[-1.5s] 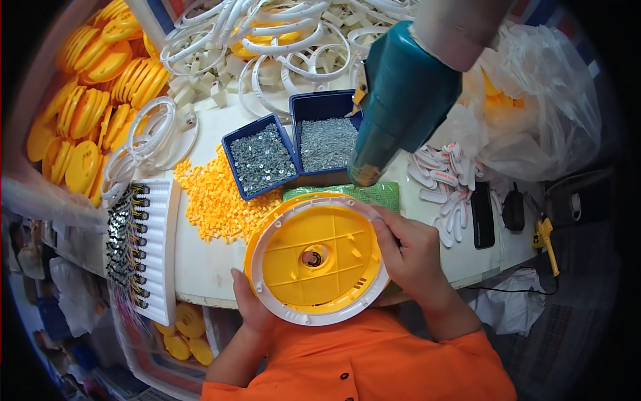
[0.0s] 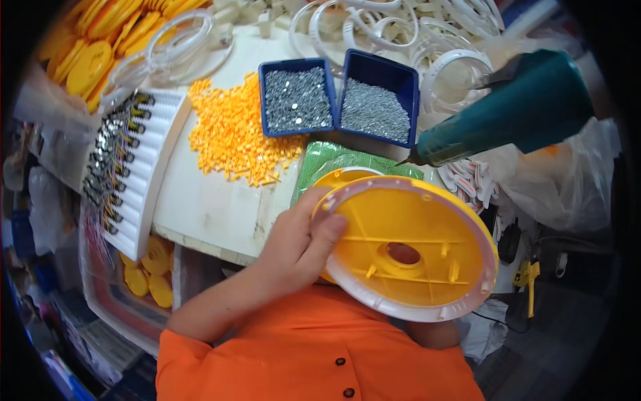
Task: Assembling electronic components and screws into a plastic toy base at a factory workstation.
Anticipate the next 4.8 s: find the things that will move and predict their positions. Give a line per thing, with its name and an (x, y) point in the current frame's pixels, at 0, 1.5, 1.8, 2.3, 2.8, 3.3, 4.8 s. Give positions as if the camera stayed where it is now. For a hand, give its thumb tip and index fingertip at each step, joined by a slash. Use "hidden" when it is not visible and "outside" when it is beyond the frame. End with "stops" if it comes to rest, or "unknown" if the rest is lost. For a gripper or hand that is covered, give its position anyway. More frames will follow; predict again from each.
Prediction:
yellow round toy cover with white ring: (405, 249) (336, 235) (397, 228) (376, 224) (354, 228) (354, 225) hidden
yellow round toy base with battery compartment: (346, 178) (346, 178) (346, 178) (321, 196) (309, 200) hidden (357, 210)
left hand: (334, 213)/(339, 190) (365, 215)/(370, 174) (290, 189)/(295, 163) (349, 254)/(347, 230) (294, 222)/(297, 203) (302, 222)/(310, 207) (319, 246)/(338, 224)
right hand: (430, 240)/(401, 217) (352, 271)/(368, 244) (410, 254)/(418, 225) (393, 252)/(390, 231) (376, 249)/(362, 232) (373, 249)/(359, 231) (411, 159)/(413, 148)

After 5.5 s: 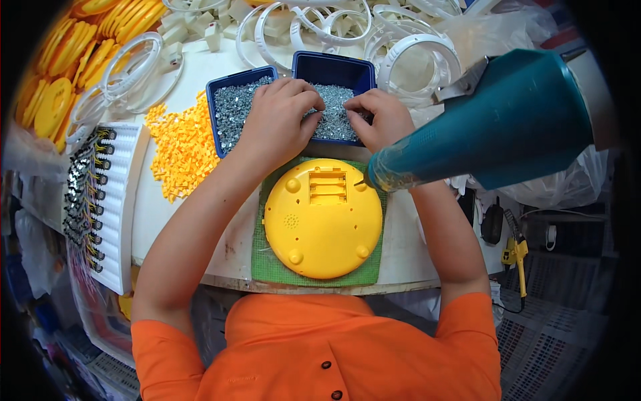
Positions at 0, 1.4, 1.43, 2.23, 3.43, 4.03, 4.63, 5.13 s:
left hand: (318, 115)/(316, 109) (291, 246)/(294, 237) (290, 246)/(294, 236) (316, 114)/(312, 109) (294, 166)/(289, 168) (277, 162)/(283, 149) (318, 119)/(317, 112) (286, 147)/(282, 145)
right hand: (350, 114)/(347, 106) (345, 120)/(348, 109) (346, 118)/(349, 109) (349, 119)/(349, 112) (367, 174)/(357, 166) (344, 116)/(347, 108) (347, 112)/(346, 105) (366, 125)/(368, 122)

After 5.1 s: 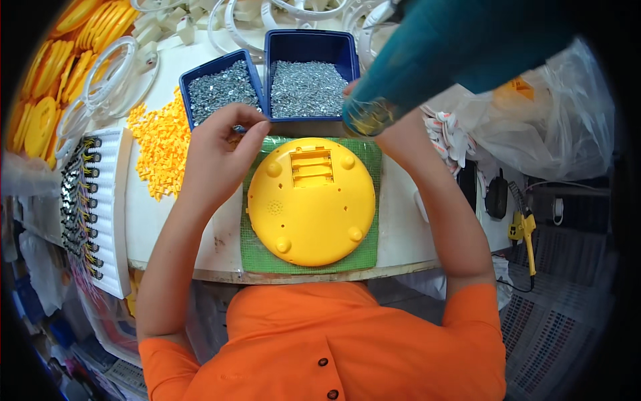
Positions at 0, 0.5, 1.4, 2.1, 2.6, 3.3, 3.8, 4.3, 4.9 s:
teal electric screwdriver: (446, 48) (446, 48) (446, 48) (446, 48) (446, 48) (446, 48) (446, 48) (485, 149) (381, 63)
left hand: (267, 131)/(263, 129) (253, 201)/(252, 194) (282, 103)/(288, 86) (265, 134)/(262, 125) (287, 260)/(281, 254) (284, 263)/(277, 258) (295, 262)/(291, 247) (261, 146)/(261, 131) (236, 134)/(228, 124)
right hand: (353, 99)/(355, 97) (373, 122)/(374, 115) (396, 192)/(391, 180) (342, 93)/(340, 85) (386, 154)/(382, 146) (359, 251)/(368, 243) (444, 100)/(399, 29) (537, 199)/(403, 80) (269, 88)/(256, 54)

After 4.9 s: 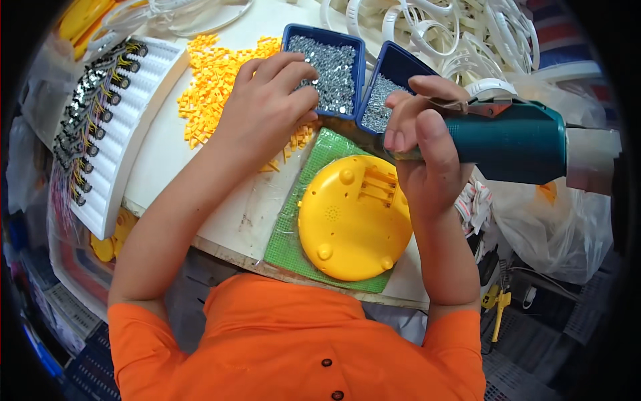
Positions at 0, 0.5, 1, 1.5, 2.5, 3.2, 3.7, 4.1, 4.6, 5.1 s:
yellow round toy base with battery compartment: (356, 218) (356, 218) (356, 218) (358, 228) (346, 236) (353, 220) (343, 225) (356, 218) (355, 224) (356, 232)
teal electric screwdriver: (491, 140) (428, 86) (546, 174) (495, 251) (434, 289) (473, 210) (433, 228) (487, 168) (453, 156) (501, 208)
left hand: (308, 116)/(307, 103) (311, 100)/(316, 92) (382, 110)/(398, 110) (392, 205)/(392, 172) (394, 200)/(391, 175) (336, 209)/(327, 166) (336, 214)/(324, 162) (365, 189)/(366, 146) (364, 183)/(366, 151) (398, 216)/(396, 180)
right hand: (417, 112)/(408, 67) (348, 89)/(350, 60) (582, 223)/(531, 95) (533, 257)/(475, 196) (367, 258)/(358, 252) (531, 246)/(408, 139) (348, 213)/(320, 187) (536, 203)/(442, 103) (497, 189)/(391, 118) (525, 238)/(478, 152)

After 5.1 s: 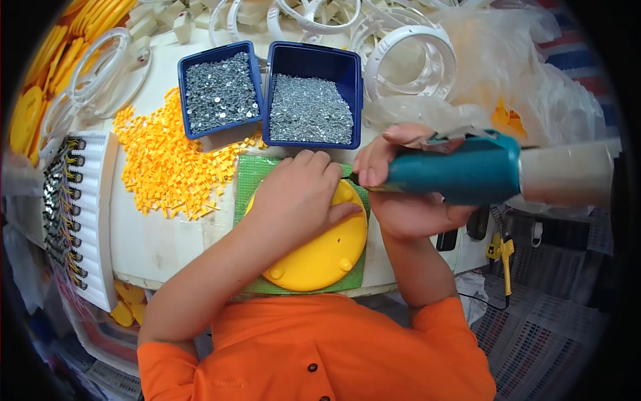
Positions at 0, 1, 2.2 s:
yellow round toy base with battery compartment: (311, 239) (302, 229) (304, 222)
teal electric screwdriver: (451, 170) (463, 245) (422, 342)
left hand: (348, 210)/(334, 175) (358, 251)/(361, 219) (327, 275)/(337, 255)
right hand: (487, 198)/(393, 121) (489, 259)/(422, 208) (373, 323)/(370, 306)

